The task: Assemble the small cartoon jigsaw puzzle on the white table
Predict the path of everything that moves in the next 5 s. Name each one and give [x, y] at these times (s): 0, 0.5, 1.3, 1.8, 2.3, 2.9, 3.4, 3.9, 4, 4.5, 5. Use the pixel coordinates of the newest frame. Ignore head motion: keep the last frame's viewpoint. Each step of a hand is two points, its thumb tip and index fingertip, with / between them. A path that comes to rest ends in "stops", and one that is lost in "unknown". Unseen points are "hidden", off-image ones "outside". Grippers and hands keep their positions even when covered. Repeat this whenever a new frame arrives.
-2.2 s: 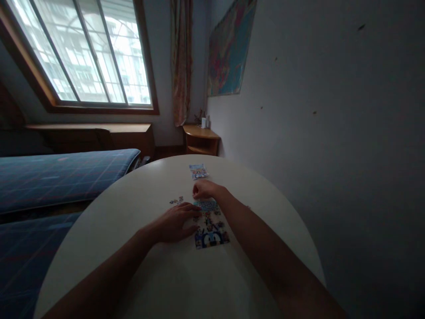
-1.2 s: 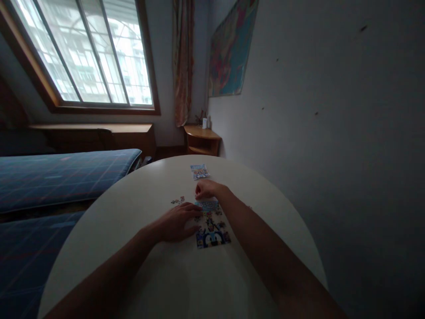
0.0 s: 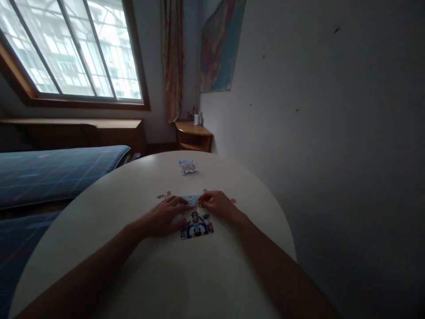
small jigsaw piece: hidden hidden hidden [167, 198] [167, 198] [167, 198] [167, 198] [169, 200] [173, 202] [183, 206] [182, 211]
left hand: [186, 222]/[195, 208] [187, 224]/[197, 209] [188, 225]/[197, 209] [186, 216]/[193, 208] [182, 209]/[187, 204] [157, 199]/[157, 198] [158, 198]/[158, 200] [168, 200]/[169, 200] [172, 202]/[173, 203] [183, 206]/[182, 207] [182, 211]/[181, 215]
right hand: [202, 203]/[198, 202] [201, 205]/[197, 203] [201, 205]/[199, 203] [225, 195]/[221, 192] [223, 207]/[224, 190] [216, 200]/[215, 196] [219, 200]/[217, 197] [216, 203]/[216, 202] [216, 204]/[215, 203] [192, 208]/[190, 207] [188, 214]/[185, 212]

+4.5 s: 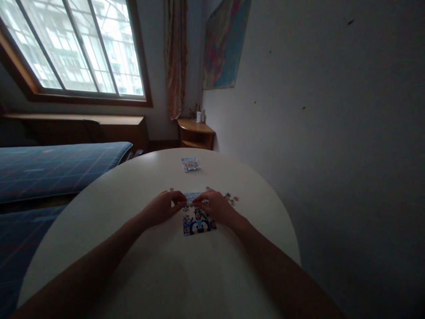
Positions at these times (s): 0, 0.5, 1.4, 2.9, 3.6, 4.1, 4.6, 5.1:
small jigsaw piece: [171, 190] [171, 190] [171, 190] [171, 190] [171, 190] [173, 189] [179, 195] [179, 195]
left hand: [185, 203]/[185, 205] [184, 208]/[183, 213] [184, 209]/[180, 215] [187, 210]/[189, 205] [182, 204]/[187, 203] [173, 196]/[174, 189] [172, 197]/[173, 191] [170, 196]/[170, 197]
right hand: [195, 205]/[193, 204] [190, 211]/[187, 209] [188, 217]/[188, 211] [183, 229]/[187, 207] [186, 230]/[187, 216] [208, 199]/[206, 192] [219, 192]/[218, 187] [218, 192]/[217, 188]

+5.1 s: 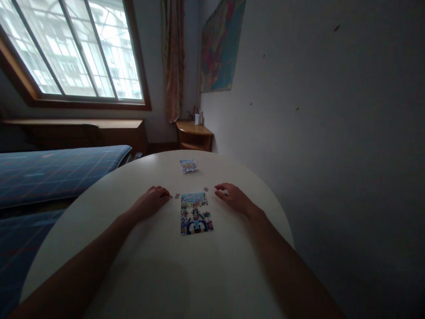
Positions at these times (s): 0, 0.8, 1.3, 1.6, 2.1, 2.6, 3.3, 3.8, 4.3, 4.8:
small jigsaw piece: [169, 196] [191, 198] [205, 199] [207, 200] [208, 211] stops
left hand: [169, 197]/[169, 198] [188, 202]/[188, 204] [193, 210]/[197, 203] [194, 217]/[199, 213] [192, 225]/[199, 217] [192, 225]/[199, 217] [193, 225]/[200, 217] [193, 224]/[199, 216] [195, 218]/[200, 212] [162, 195]/[162, 195]
right hand: [216, 192]/[215, 188] [196, 207]/[191, 198] [205, 202]/[204, 200] [208, 201]/[206, 199] [211, 214]/[209, 213] [211, 219]/[209, 218] [209, 213]/[208, 213] [236, 197]/[236, 197] [225, 195]/[225, 196] [207, 196]/[209, 185]

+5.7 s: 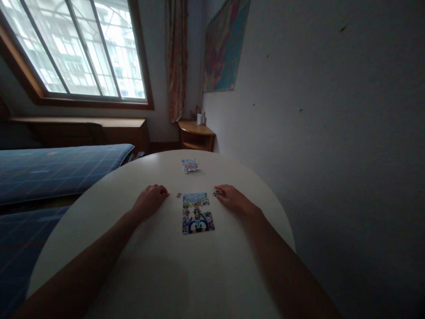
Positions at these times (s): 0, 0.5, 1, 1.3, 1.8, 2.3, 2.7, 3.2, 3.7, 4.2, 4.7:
small jigsaw piece: [167, 194] [176, 194] [190, 198] [191, 200] [194, 197] [200, 203] [200, 204] [199, 206] [200, 206] stops
left hand: [167, 193]/[166, 195] [175, 194]/[176, 196] [190, 201]/[189, 201] [192, 203]/[191, 201] [192, 202]/[192, 203] [193, 215]/[199, 213] [193, 216]/[199, 213] [192, 216]/[199, 212] stops
right hand: [219, 196]/[214, 188] [215, 194]/[211, 189] [194, 206]/[189, 200] [195, 203]/[191, 199] [199, 198]/[195, 196] [206, 205]/[200, 206] [204, 206]/[200, 205] [202, 210]/[199, 209] [203, 209]/[200, 209] [205, 208]/[204, 206] [204, 207]/[204, 206]

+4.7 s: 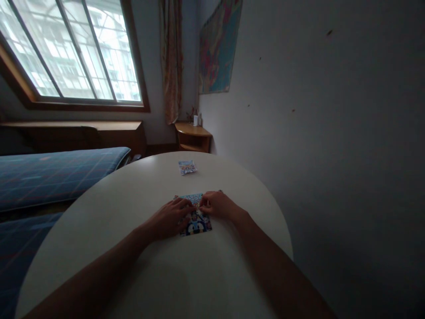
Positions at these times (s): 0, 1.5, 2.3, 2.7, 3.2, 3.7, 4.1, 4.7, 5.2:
small jigsaw piece: [200, 206] [209, 198] [209, 198] hidden hidden hidden hidden hidden hidden
small jigsaw piece: [176, 197] [175, 196] [178, 197] [188, 200] [205, 196] [204, 197] [204, 198] [205, 205] [205, 206]
left hand: [189, 217]/[199, 211] [174, 201]/[176, 197] [178, 199]/[178, 197] [190, 203]/[189, 195] [195, 212]/[198, 209] [195, 220]/[201, 217] [196, 220]/[201, 216] [197, 230]/[206, 216] [197, 231]/[206, 216]
right hand: [202, 209]/[201, 207] [217, 196]/[213, 194] [214, 193]/[211, 192] [191, 205]/[187, 202] [207, 198]/[204, 197] [207, 199]/[202, 198] [208, 201]/[203, 199] [209, 209]/[204, 208] [209, 209]/[204, 208]

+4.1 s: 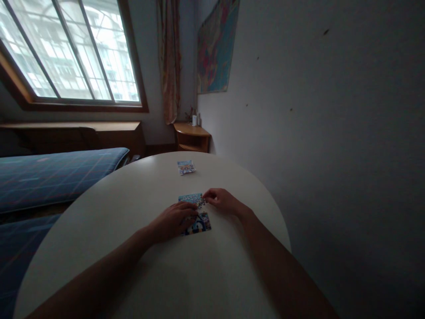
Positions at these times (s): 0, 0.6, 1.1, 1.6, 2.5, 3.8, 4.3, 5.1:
small jigsaw piece: [203, 198] [204, 205] [204, 206] [203, 207] [203, 207] [202, 203] [203, 205] [203, 206]
left hand: [195, 220]/[200, 216] [196, 230]/[205, 216] stops
right hand: [207, 200]/[202, 199] [208, 208]/[203, 208] [208, 209]/[203, 208] [207, 210]/[202, 210] [207, 211]/[203, 210] [207, 204]/[202, 204] [207, 209]/[202, 208] [208, 210]/[202, 209]

